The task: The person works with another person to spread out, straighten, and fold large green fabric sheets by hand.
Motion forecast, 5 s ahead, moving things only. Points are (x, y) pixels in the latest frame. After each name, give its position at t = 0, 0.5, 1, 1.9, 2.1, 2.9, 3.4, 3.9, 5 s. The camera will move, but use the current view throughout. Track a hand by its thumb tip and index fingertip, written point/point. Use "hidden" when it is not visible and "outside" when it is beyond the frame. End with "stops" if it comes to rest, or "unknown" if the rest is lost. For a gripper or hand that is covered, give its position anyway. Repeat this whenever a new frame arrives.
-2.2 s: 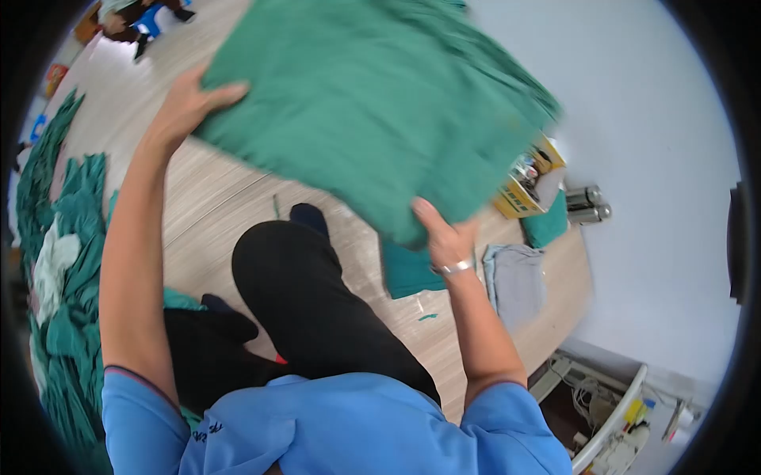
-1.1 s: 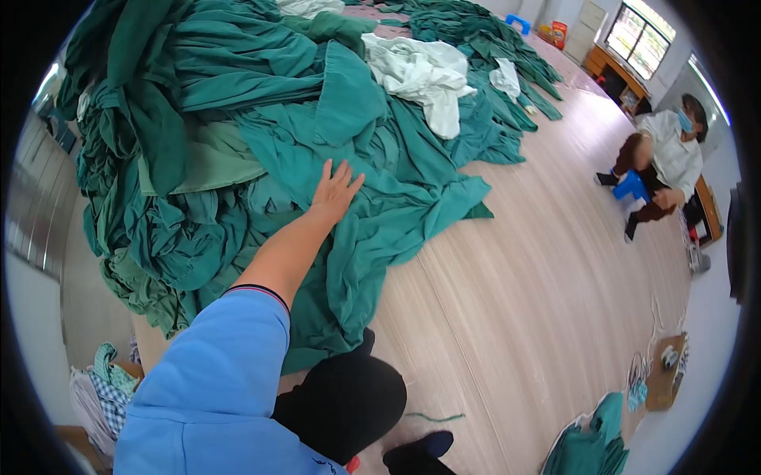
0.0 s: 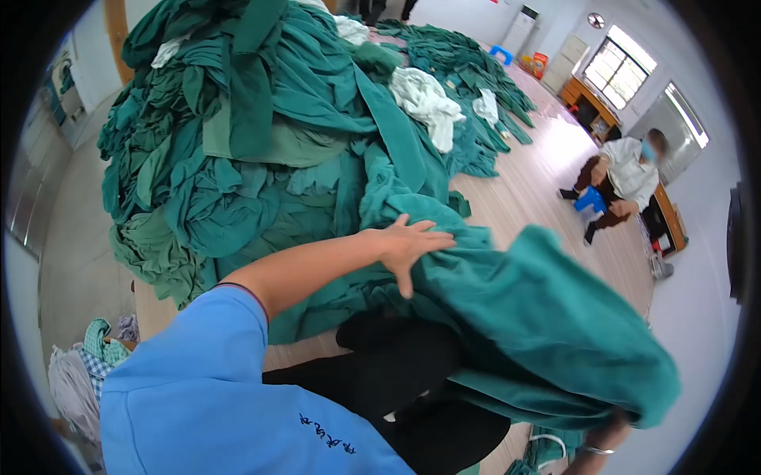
plain teal-green sheet: (523, 315) (569, 404) (560, 332) (504, 270) (504, 270) (514, 265) (502, 282) (518, 241) (552, 255)
left hand: (402, 291)/(452, 242) (476, 312)/(481, 302) (545, 60)/(548, 62) (450, 232)/(440, 214) (447, 281)/(457, 253) (501, 240)/(503, 244) (434, 243)/(433, 237) (425, 217)/(419, 217) (533, 291)/(532, 284)

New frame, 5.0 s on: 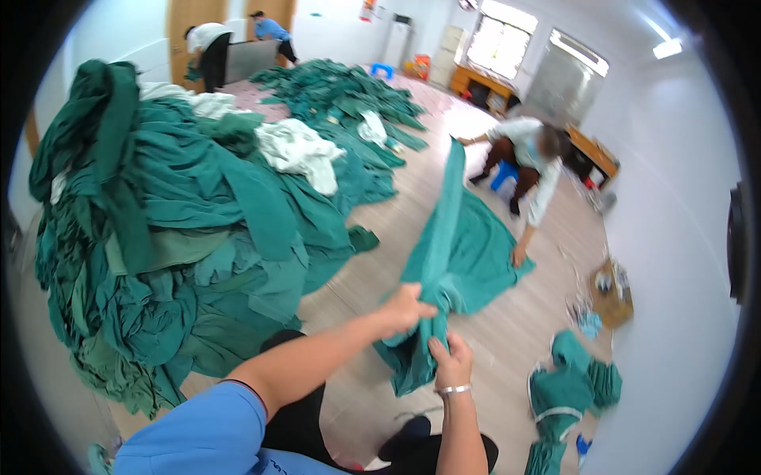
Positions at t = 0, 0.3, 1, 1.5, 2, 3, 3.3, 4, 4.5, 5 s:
plain teal-green sheet: (452, 261) (469, 268) (491, 258) (498, 257) (520, 226) (511, 239) (492, 235) (498, 240) (501, 253) (488, 267)
left hand: (434, 310)/(434, 302) (436, 306)/(436, 301) (446, 342)/(452, 335) (441, 338)/(467, 329) (457, 340)/(466, 339) (359, 261)/(358, 255) (382, 237)/(397, 227) (470, 313)/(484, 298) (436, 325)/(450, 339) (416, 316)/(415, 309)
right hand: (430, 343)/(433, 338) (432, 349)/(440, 322) (451, 352)/(462, 335) (453, 347)/(462, 327) (455, 356)/(479, 332) (638, 377)/(641, 369) (565, 340)/(563, 328) (479, 320)/(481, 306) (521, 323)/(530, 320) (509, 390)/(515, 382)

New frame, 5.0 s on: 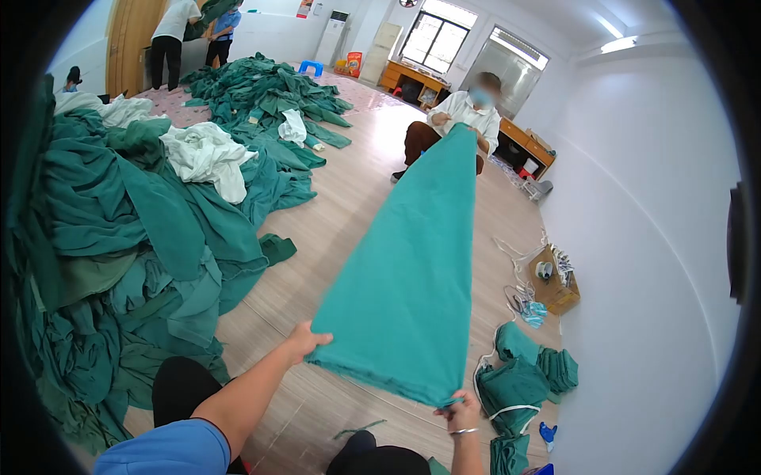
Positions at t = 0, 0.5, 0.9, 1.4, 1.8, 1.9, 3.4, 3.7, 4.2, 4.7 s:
plain teal-green sheet: (410, 273) (395, 270) (377, 289) (379, 284) (368, 308) (369, 308) (359, 328) (358, 327) (354, 327) (338, 380)
left hand: (331, 336)/(331, 327) (312, 353)/(309, 348) (295, 385)/(287, 382) (320, 338)/(317, 342) (290, 314)/(307, 328) (304, 309)/(310, 326) (295, 361)/(292, 360) (295, 294)/(302, 303) (312, 332)/(296, 313) (284, 386)/(279, 374)
right hand: (450, 406)/(454, 398) (402, 415)/(404, 407) (385, 432)/(384, 427) (387, 391)/(387, 391) (397, 385)/(390, 391) (399, 378)/(393, 385) (375, 399)/(376, 401) (412, 369)/(397, 369) (370, 375)/(381, 374) (373, 409)/(370, 404)

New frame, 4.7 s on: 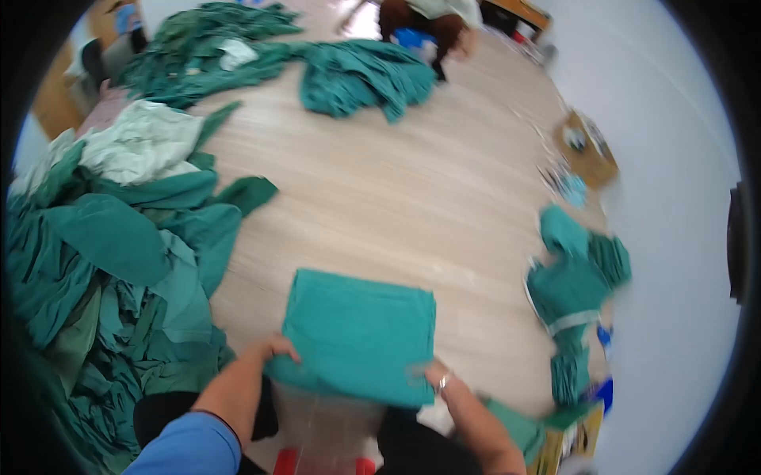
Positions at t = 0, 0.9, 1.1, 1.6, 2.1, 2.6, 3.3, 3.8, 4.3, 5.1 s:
plain teal-green sheet: (357, 336) (484, 462) (495, 472) (489, 464) (486, 471) (484, 465) stops
large green sheet with a central opening: (360, 77) (360, 77) (360, 77) (360, 77) (360, 77) (360, 77) (360, 77) (360, 77) (360, 77) (367, 214)
left hand: (298, 360)/(291, 341) (444, 430)/(437, 422) (393, 413)/(391, 406) (368, 428)/(367, 422) (337, 408)/(336, 406) (352, 399)/(350, 394) (324, 342)/(319, 336) (350, 331)/(349, 315) (327, 249)/(330, 234) (237, 224)/(239, 215)
right hand: (407, 365)/(403, 355) outside outside outside (507, 441)/(522, 433) (505, 447)/(516, 445) (548, 439)/(537, 438) (478, 378)/(482, 373) (424, 347)/(424, 345) (461, 231)/(465, 215)

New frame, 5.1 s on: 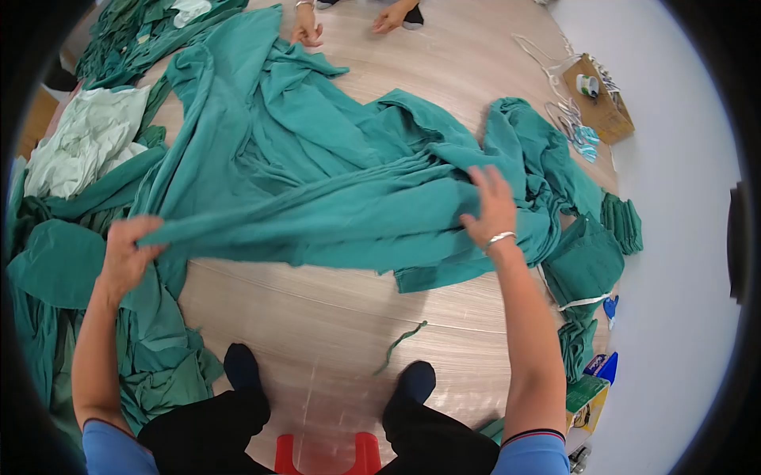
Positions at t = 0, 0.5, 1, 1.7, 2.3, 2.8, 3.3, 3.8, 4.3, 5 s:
large green sheet with a central opening: (345, 178) (357, 169) (332, 130) (363, 157) (350, 154) (427, 128) (416, 151) (400, 149) (422, 169) (525, 104)
left hand: (158, 244)/(159, 230) (181, 281)/(179, 274) (228, 392)/(219, 376) (235, 328)/(238, 326) (206, 326)/(207, 308) (247, 310)/(255, 308) (221, 300)/(230, 294) (246, 304)/(244, 296) (147, 274)/(147, 267) (64, 97)/(77, 57)
right hand: (472, 203)/(479, 182) (458, 303)/(452, 292) (373, 125)/(404, 127) (460, 358)/(459, 351) (453, 272)/(463, 269) (676, 351)/(671, 348) (571, 390)/(579, 388) (439, 361)/(449, 326) (443, 371)/(443, 369) unknown

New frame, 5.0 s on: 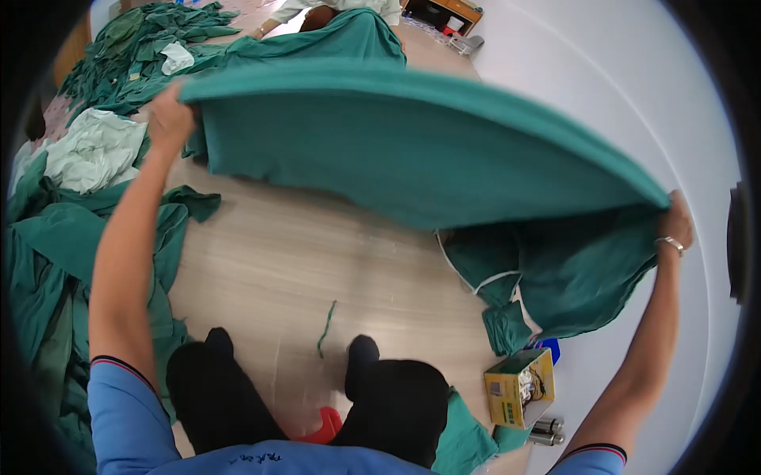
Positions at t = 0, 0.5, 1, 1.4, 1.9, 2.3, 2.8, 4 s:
large green sheet with a central opening: (410, 142) (386, 213) (335, 174) (329, 191) (315, 184) (322, 181) (293, 173) (302, 167)
left hand: (181, 107)/(188, 88) (64, 243)/(63, 234) (121, 99)/(137, 81) (72, 191)/(73, 183) (222, 96)/(232, 89) (271, 322)/(269, 326) (247, 336)/(253, 340) (196, 321)/(198, 314)
right hand: (665, 209)/(664, 201) (448, 350)/(444, 343) (377, 357)/(374, 349) (369, 360)/(367, 347) (365, 365)/(362, 353) (354, 368)/(353, 362) (303, 204)/(310, 197) (227, 175)/(228, 169)

